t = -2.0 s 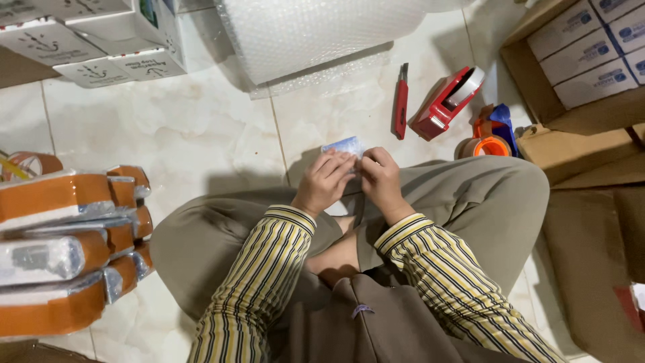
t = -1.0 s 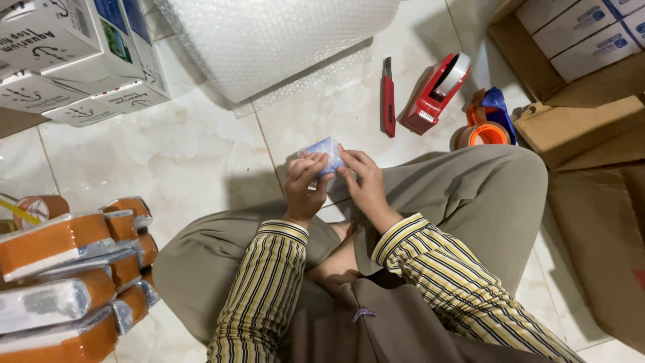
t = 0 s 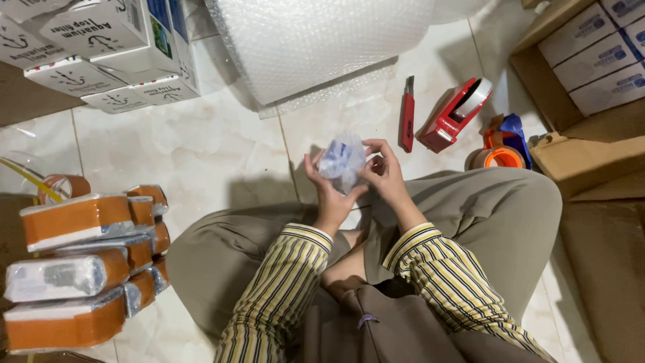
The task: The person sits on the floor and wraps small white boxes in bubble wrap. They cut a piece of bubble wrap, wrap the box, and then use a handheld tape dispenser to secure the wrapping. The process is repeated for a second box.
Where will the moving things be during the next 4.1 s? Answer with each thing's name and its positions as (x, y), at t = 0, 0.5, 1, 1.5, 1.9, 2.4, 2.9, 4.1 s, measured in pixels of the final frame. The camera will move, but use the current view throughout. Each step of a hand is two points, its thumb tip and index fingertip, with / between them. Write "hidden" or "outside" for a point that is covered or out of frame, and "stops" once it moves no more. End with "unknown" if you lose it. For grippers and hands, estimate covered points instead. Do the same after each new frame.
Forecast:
small white and blue box in bubble wrap: (342, 163) (361, 178) (358, 171) (348, 167) (342, 140) (338, 145) (339, 151) (336, 153)
left hand: (370, 187)/(307, 156) (364, 194)/(338, 155) (355, 190)/(332, 149) (357, 184)/(321, 144) (342, 163)/(327, 156) (344, 157)/(336, 148) (337, 150)/(334, 145) (332, 142)/(320, 125)
right hand: (356, 171)/(365, 142) (378, 185)/(359, 159) (390, 149)/(390, 149) (362, 192)/(360, 193) (352, 157)/(357, 134) (347, 158)/(347, 140) (350, 148)/(349, 144) (346, 139)/(353, 128)

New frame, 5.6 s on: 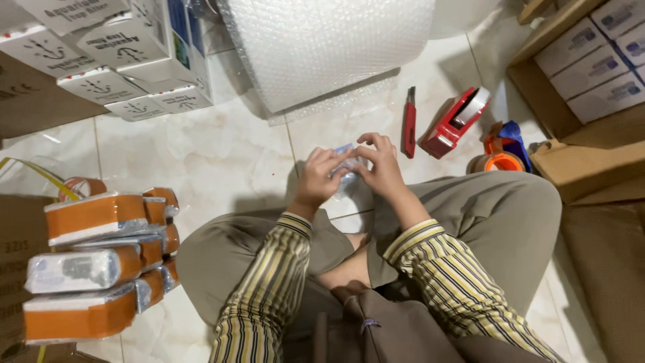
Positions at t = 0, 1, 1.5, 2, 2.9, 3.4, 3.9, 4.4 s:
small white and blue box in bubble wrap: (346, 164) (342, 168) (339, 168) (342, 166) (333, 170) (341, 161) (348, 176) (339, 167)
left hand: (350, 169)/(353, 151) (347, 178)/(346, 167) (344, 177)/(345, 169) (349, 178)/(344, 176) (338, 167)/(316, 159) (352, 184)/(313, 139) (358, 197)/(336, 155) (354, 183)/(318, 147)
right hand: (350, 167)/(351, 158) (453, 137)/(459, 138) (435, 150)/(437, 153) (347, 163)/(352, 177) (355, 168)/(339, 190) (337, 186)/(345, 149) (369, 156)/(375, 127) (337, 184)/(350, 180)

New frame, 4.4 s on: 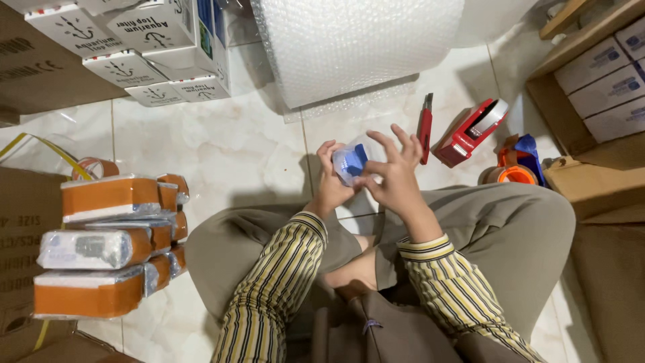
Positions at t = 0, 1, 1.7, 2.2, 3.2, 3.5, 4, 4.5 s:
small white and blue box in bubble wrap: (354, 163) (346, 150) (349, 152) (353, 162) (360, 167) (369, 165) (362, 167) (359, 169)
left hand: (366, 181)/(334, 142) (348, 161)/(329, 147) (353, 161)/(348, 155) (355, 161)/(348, 161) (360, 162)/(363, 161) (369, 170)/(373, 157) (365, 172)/(366, 166) (364, 174)/(367, 165)
right hand: (351, 180)/(365, 177) (357, 169)/(358, 141) (353, 163)/(358, 159) (359, 155)/(363, 153) (364, 158)/(371, 157) (371, 161)/(374, 154) (468, 144)/(467, 146) (395, 155)/(391, 155)

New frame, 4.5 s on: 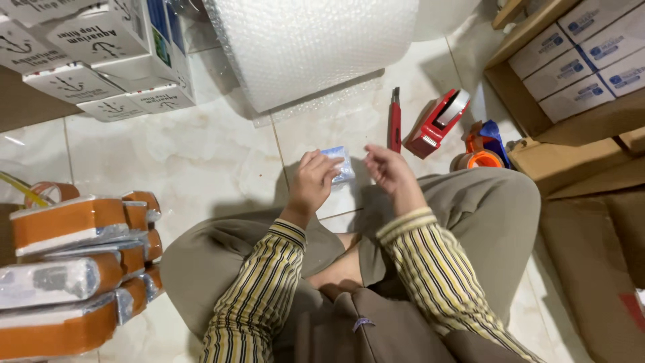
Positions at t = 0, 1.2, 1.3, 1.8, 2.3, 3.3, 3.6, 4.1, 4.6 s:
small white and blue box in bubble wrap: (337, 165) (329, 162) (329, 165) (331, 165) (334, 170) (293, 164) (285, 161) (332, 167) (301, 158)
blue and orange handheld tape dispenser: (484, 148) (484, 148) (484, 148) (482, 145) (524, 99) (343, 183) (335, 182) (357, 175) (321, 163)
left hand: (342, 169)/(344, 160) (336, 165)/(331, 148) (332, 161)/(331, 141) (341, 189)/(333, 149) (334, 194)/(339, 154) (280, 176)/(285, 137) (325, 198)/(334, 148) (346, 188)/(345, 152) (303, 191)/(311, 135)
right hand: (371, 149)/(367, 148) (437, 150)/(441, 118) (469, 139)/(499, 122) (543, 123)/(565, 108) (518, 123)/(555, 87) (357, 204)/(332, 169) (347, 204)/(325, 170) (367, 198)/(348, 158) (332, 189)/(315, 152)

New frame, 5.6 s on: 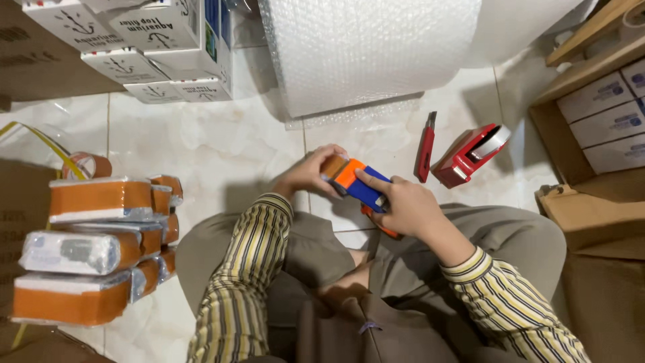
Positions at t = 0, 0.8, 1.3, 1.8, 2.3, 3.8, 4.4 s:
small white and blue box in bubble wrap: (336, 172) (314, 161) (299, 157) (310, 157) (322, 177) (66, 204) (66, 204)
blue and orange handheld tape dispenser: (367, 189) (377, 185) (538, 162) (515, 173) stops
red utility knife: (425, 148) (425, 148) (425, 148) (425, 148) (425, 148) (425, 148) (436, 123)
left hand: (338, 202)/(346, 156) (318, 175)/(309, 138) (269, 146)/(265, 151) (291, 156)/(281, 151) (278, 189)/(249, 170) (106, 167)/(63, 158) (361, 127)/(370, 114)
right hand: (373, 216)/(359, 173) (384, 200)/(375, 182) (562, 155)/(585, 129) (539, 146)/(559, 133) (341, 206)/(349, 155) (378, 166)/(374, 138) (419, 153)/(429, 122)

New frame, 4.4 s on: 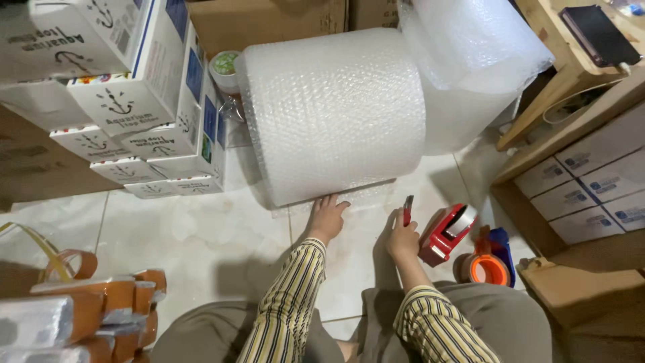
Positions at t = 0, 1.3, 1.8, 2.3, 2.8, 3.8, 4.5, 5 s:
red utility knife: (407, 213) (421, 186) (378, 244) (303, 151) (379, 148) (404, 228) stops
large roll of bubble wrap: (333, 113) (318, 171) (321, 175) (318, 120) (320, 124) (318, 116) stops
left hand: (340, 217)/(348, 204) (331, 294)/(355, 281) (332, 304)/(336, 290) (341, 304)/(347, 269) (340, 291)/(349, 270) unknown
right hand: (396, 240)/(402, 211) (411, 204)/(418, 195) (379, 257)/(380, 234) (315, 167)/(301, 149) (363, 165)/(366, 144) outside outside outside

